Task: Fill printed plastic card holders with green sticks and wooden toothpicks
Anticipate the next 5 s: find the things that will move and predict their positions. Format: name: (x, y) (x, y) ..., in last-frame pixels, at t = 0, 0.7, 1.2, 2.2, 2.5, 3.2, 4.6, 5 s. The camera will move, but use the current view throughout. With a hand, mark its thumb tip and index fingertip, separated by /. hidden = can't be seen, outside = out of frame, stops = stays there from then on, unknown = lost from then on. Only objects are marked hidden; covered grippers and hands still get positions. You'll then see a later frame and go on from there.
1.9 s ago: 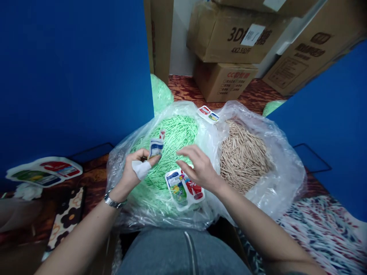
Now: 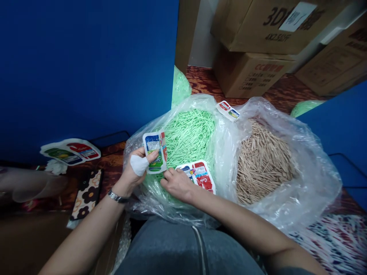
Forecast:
printed soda-can pouch: (155, 152) (144, 137) (149, 139) (159, 144) (163, 145) (175, 152) (166, 144) (173, 149)
bunch of green sticks: hidden hidden hidden (184, 142) (186, 139) (212, 115) hidden hidden
single green stick: hidden hidden hidden hidden hidden hidden (174, 157) (197, 127)
left hand: (160, 154)/(160, 148) (150, 141)/(148, 134) (153, 147)/(150, 143) (159, 149)/(158, 146) (163, 151)/(160, 154) (174, 159)/(171, 163) (164, 153)/(162, 155) (171, 158)/(169, 160)
right hand: (166, 183)/(167, 184) (186, 158)/(186, 157) (173, 153)/(174, 154) (183, 135)/(181, 138) (186, 133)/(185, 138) (214, 109)/(206, 113) (176, 162)/(173, 158) (199, 131)/(207, 113)

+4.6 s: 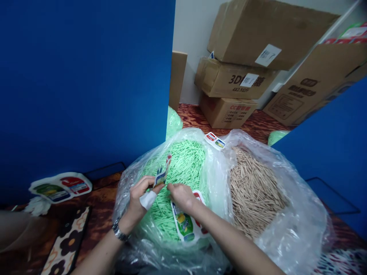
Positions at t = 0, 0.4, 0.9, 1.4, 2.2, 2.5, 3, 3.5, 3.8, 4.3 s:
printed soda-can pouch: (162, 175) (169, 180) (171, 182) (172, 184) (180, 152) (182, 143) stops
printed soda-can pouch: (188, 219) (188, 219) (188, 219) (188, 219) (192, 215) (191, 215) (191, 193) (193, 197) (196, 203) (193, 199)
single green stick: (170, 188) (188, 162) hidden hidden hidden hidden hidden hidden hidden hidden
left hand: (160, 185)/(159, 188) (167, 190)/(165, 193) (169, 192)/(166, 194) (171, 186)/(167, 176) unknown
right hand: (171, 193)/(169, 189) (190, 166)/(195, 151) (186, 170)/(183, 157) (187, 174)/(188, 174) (193, 202)/(193, 193) (194, 189)/(193, 191) (203, 173)/(199, 174) (206, 184)/(204, 179) (212, 197)/(208, 196) (241, 189)/(243, 189)

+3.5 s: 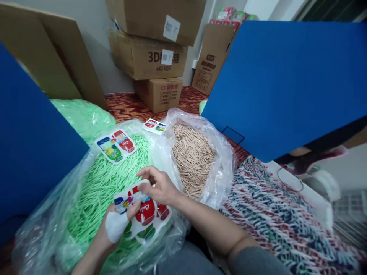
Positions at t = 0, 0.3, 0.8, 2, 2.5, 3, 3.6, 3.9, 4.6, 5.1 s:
printed soda-can pouch: (135, 203) (145, 204) (144, 201) (142, 195) (164, 184) (184, 172) (162, 183) (155, 190) (153, 191) (178, 182)
left hand: (144, 205)/(142, 198) (152, 207)/(149, 205) (154, 207)/(150, 198) (154, 199)/(151, 194) unknown
right hand: (137, 186)/(138, 180) (149, 194)/(146, 194) (185, 163)/(187, 161) (194, 165)/(194, 165) (190, 169)/(189, 177) (180, 188)/(186, 196) (192, 160)/(190, 166) (191, 154)/(191, 156) (193, 156)/(193, 158) (179, 181)/(177, 180)

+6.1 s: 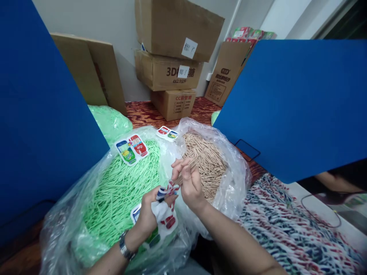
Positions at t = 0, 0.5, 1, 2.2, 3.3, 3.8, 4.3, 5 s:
printed soda-can pouch: (167, 195) (158, 192) (153, 199) (144, 219) (139, 203) (137, 201) (134, 201) (126, 200)
bunch of wooden toothpicks: (186, 168) (166, 181) hidden hidden hidden hidden hidden hidden
bunch of green sticks: hidden hidden hidden hidden (146, 150) (141, 162) (138, 177) hidden
left hand: (175, 198)/(169, 200) (164, 194)/(159, 198) (154, 202)/(151, 203) (147, 234)/(135, 244) (136, 213)/(130, 221) (136, 209)/(131, 217) (134, 205)/(130, 211) (132, 206)/(131, 204)
right hand: (186, 167)/(179, 170) (174, 178)/(166, 166) (166, 184)/(162, 182) (138, 184)/(141, 184) (141, 149)/(140, 151) (138, 162)/(135, 160) (133, 181)/(128, 181) (128, 188)/(114, 183)

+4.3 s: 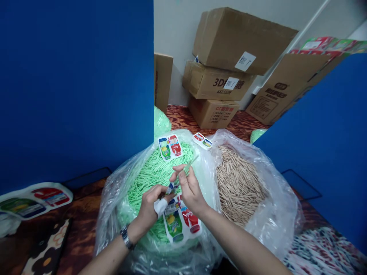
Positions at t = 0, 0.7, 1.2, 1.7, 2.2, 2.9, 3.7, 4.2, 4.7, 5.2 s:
printed soda-can pouch: (170, 191) (168, 187) (170, 187) (173, 183) (173, 166) (172, 149) stops
printed soda-can pouch: (182, 218) (182, 218) (182, 218) (182, 218) (182, 218) (182, 216) (183, 200) (191, 200) (190, 200) (201, 203)
left hand: (171, 194)/(168, 198) (170, 194)/(169, 193) (164, 184)/(165, 189) (171, 183)/(171, 180) unknown
right hand: (181, 173)/(176, 171) (176, 177)/(167, 169) (181, 172)/(178, 171) (185, 172)/(181, 169) (187, 187)/(184, 177) (182, 199)/(184, 190) (192, 181)/(191, 186) (194, 187)/(188, 185) (197, 194)/(198, 200) (213, 197)/(212, 192)

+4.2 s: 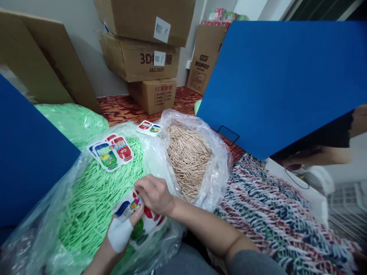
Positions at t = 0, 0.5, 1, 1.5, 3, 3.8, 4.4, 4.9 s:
printed soda-can pouch: (135, 206) (136, 205) (150, 201) (140, 205) (137, 205) (136, 206) (136, 207) (139, 204)
bunch of wooden toothpicks: hidden hidden hidden hidden hidden hidden (178, 170) (180, 149)
left hand: (144, 203)/(142, 197) (148, 209)/(147, 203) (155, 203)/(153, 199) (153, 208)/(152, 201) (152, 206)/(148, 194) (152, 207)/(150, 199) (151, 208)/(150, 199) (153, 207)/(153, 200)
right hand: (137, 189)/(132, 190) (138, 197)/(146, 199) (159, 188)/(161, 182) (165, 176)/(161, 169) (165, 162)/(170, 159) (166, 161)/(167, 160) (173, 159)/(172, 163) (177, 152)/(175, 155)

